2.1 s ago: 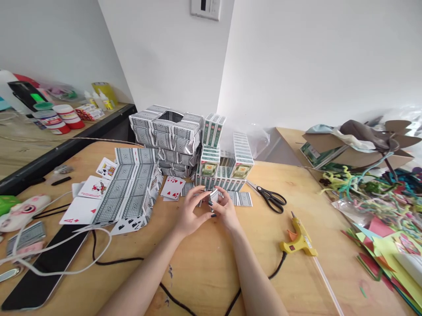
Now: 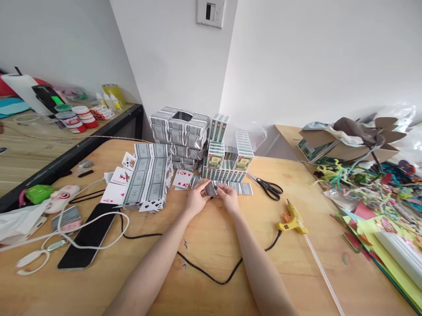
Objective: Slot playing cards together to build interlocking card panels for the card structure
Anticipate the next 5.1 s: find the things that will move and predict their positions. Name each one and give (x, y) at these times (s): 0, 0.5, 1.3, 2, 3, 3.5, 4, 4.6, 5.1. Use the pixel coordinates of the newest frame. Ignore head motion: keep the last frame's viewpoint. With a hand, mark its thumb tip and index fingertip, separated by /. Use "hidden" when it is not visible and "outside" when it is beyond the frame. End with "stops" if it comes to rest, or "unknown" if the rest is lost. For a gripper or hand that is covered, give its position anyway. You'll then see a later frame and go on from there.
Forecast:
folded grey-backed card unit: (212, 189) (211, 190) (212, 189) (210, 190) (209, 190) (222, 189) (221, 189) hidden hidden
red hearts playing card: (183, 179) (183, 179) (183, 179) (183, 179) (183, 179) (184, 176) (183, 175) (213, 188) (210, 189)
left hand: (209, 197)/(211, 181) (208, 197)/(212, 181) (208, 196)/(213, 182) (209, 189)/(208, 192) (202, 187)/(202, 193) (190, 186)/(187, 175) (186, 184)/(186, 175) (207, 193)/(214, 188) (191, 185)/(187, 175)
right hand: (217, 188)/(215, 186) (217, 188)/(215, 196) (218, 187)/(217, 198) (213, 192)/(213, 193) (217, 189)/(215, 190) (223, 186)/(228, 179) (225, 186)/(222, 184) (220, 186)/(218, 190) (218, 186)/(217, 193)

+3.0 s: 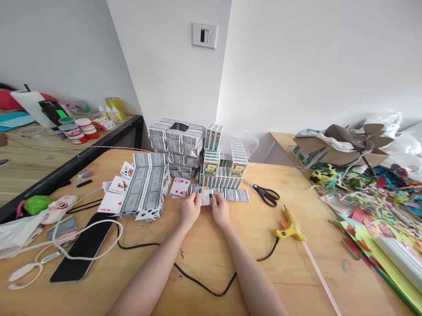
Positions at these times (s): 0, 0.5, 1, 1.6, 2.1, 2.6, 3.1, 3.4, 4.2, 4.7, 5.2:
folded grey-backed card unit: (206, 197) (219, 196) (218, 196) hidden hidden hidden hidden hidden hidden hidden hidden
red hearts playing card: (179, 187) (182, 184) (181, 183) (210, 195) (207, 196) (207, 195) (207, 195) (207, 195) (202, 196) stops
six of hearts playing card: hidden hidden hidden (180, 186) (181, 185) (188, 188) (210, 188) (210, 190) (207, 195) stops
left hand: (199, 195)/(199, 201) (188, 194)/(184, 182) (184, 192)/(184, 183) (204, 200)/(210, 195) (188, 193)/(184, 183) (193, 193)/(197, 187) (211, 205)/(216, 199) (208, 201)/(212, 199) (202, 195)/(204, 196) stops
right hand: (214, 197)/(212, 197) (220, 194)/(225, 186) (222, 193)/(219, 191) (216, 193)/(215, 197) (215, 193)/(214, 201) (212, 196)/(213, 196) (216, 194)/(214, 193) (214, 194)/(213, 195) stops

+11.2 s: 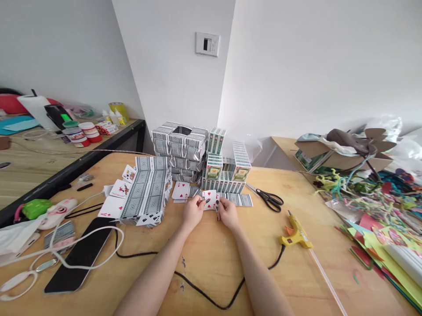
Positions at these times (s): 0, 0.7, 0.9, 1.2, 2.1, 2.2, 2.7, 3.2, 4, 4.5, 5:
left hand: (205, 201)/(203, 206) (209, 204)/(208, 210) (209, 204)/(208, 209) (208, 204)/(207, 209) (209, 205)/(208, 211) (206, 203)/(206, 208) (212, 206)/(210, 210) (205, 201)/(204, 205) (209, 203)/(208, 206) (206, 200)/(203, 205) (207, 202)/(203, 208)
right hand: (217, 202)/(213, 204) (220, 200)/(217, 198) (218, 201)/(218, 192) (218, 201)/(218, 193) (221, 200)/(218, 201) (218, 201)/(217, 197) (220, 202)/(217, 204) (218, 203)/(215, 201) (220, 202)/(218, 203) (218, 200)/(215, 202) (218, 198)/(215, 208)

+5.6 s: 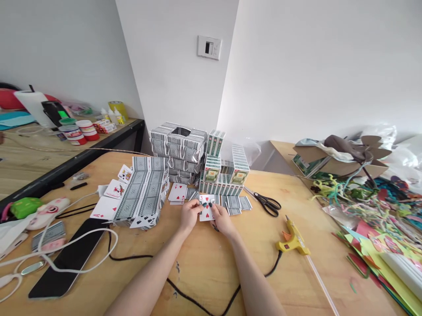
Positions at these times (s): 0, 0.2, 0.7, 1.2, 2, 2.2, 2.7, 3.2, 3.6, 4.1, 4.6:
six of hearts playing card: (206, 207) (204, 209) (199, 210) (198, 209) (205, 203) (204, 206) (205, 207) (207, 208) (208, 209) (208, 212) (205, 214)
left hand: (203, 205)/(198, 212) (208, 206)/(207, 205) (206, 203)/(205, 202) (206, 201)/(206, 202) (201, 197)/(204, 197) (201, 200)/(203, 196) (200, 202)/(204, 195) (202, 203)/(205, 199) (203, 203)/(205, 201) (203, 204)/(207, 203) (201, 205)/(206, 207)
right hand: (212, 204)/(211, 213) (209, 206)/(209, 215) (202, 211)/(204, 220) (204, 210)/(200, 219) (209, 206)/(212, 207) (210, 206)/(212, 212) (211, 206)/(210, 203) (213, 204)/(213, 202) (215, 205)/(214, 202) (215, 206)/(214, 204) (215, 203)/(212, 205)

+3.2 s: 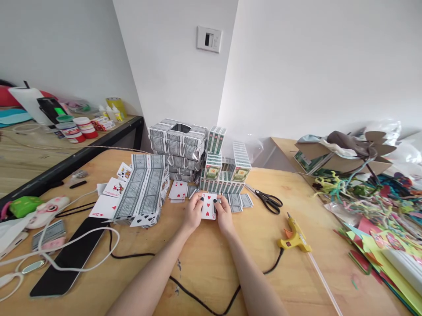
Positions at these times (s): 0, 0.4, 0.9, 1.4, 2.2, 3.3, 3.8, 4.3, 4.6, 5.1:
six of hearts playing card: (208, 206) (209, 207) (209, 209) (206, 212) (204, 208) (206, 214) (204, 214) (204, 212) (204, 210) (209, 198)
left hand: (203, 201)/(206, 197) (204, 201)/(206, 199) (203, 202)/(208, 201) (202, 203)/(207, 205) (206, 201)/(206, 203) (208, 203)/(208, 209) (206, 201)/(205, 209) (206, 200)/(204, 209) (206, 199)/(208, 197) (204, 200)/(204, 190)
right hand: (214, 202)/(214, 199) (216, 202)/(215, 200) (216, 204)/(215, 201) (216, 200)/(213, 203) (209, 203)/(210, 207) (211, 207)/(211, 212) (212, 210)/(205, 210) (212, 208)/(204, 208) (208, 203)/(205, 206) (212, 200)/(215, 205)

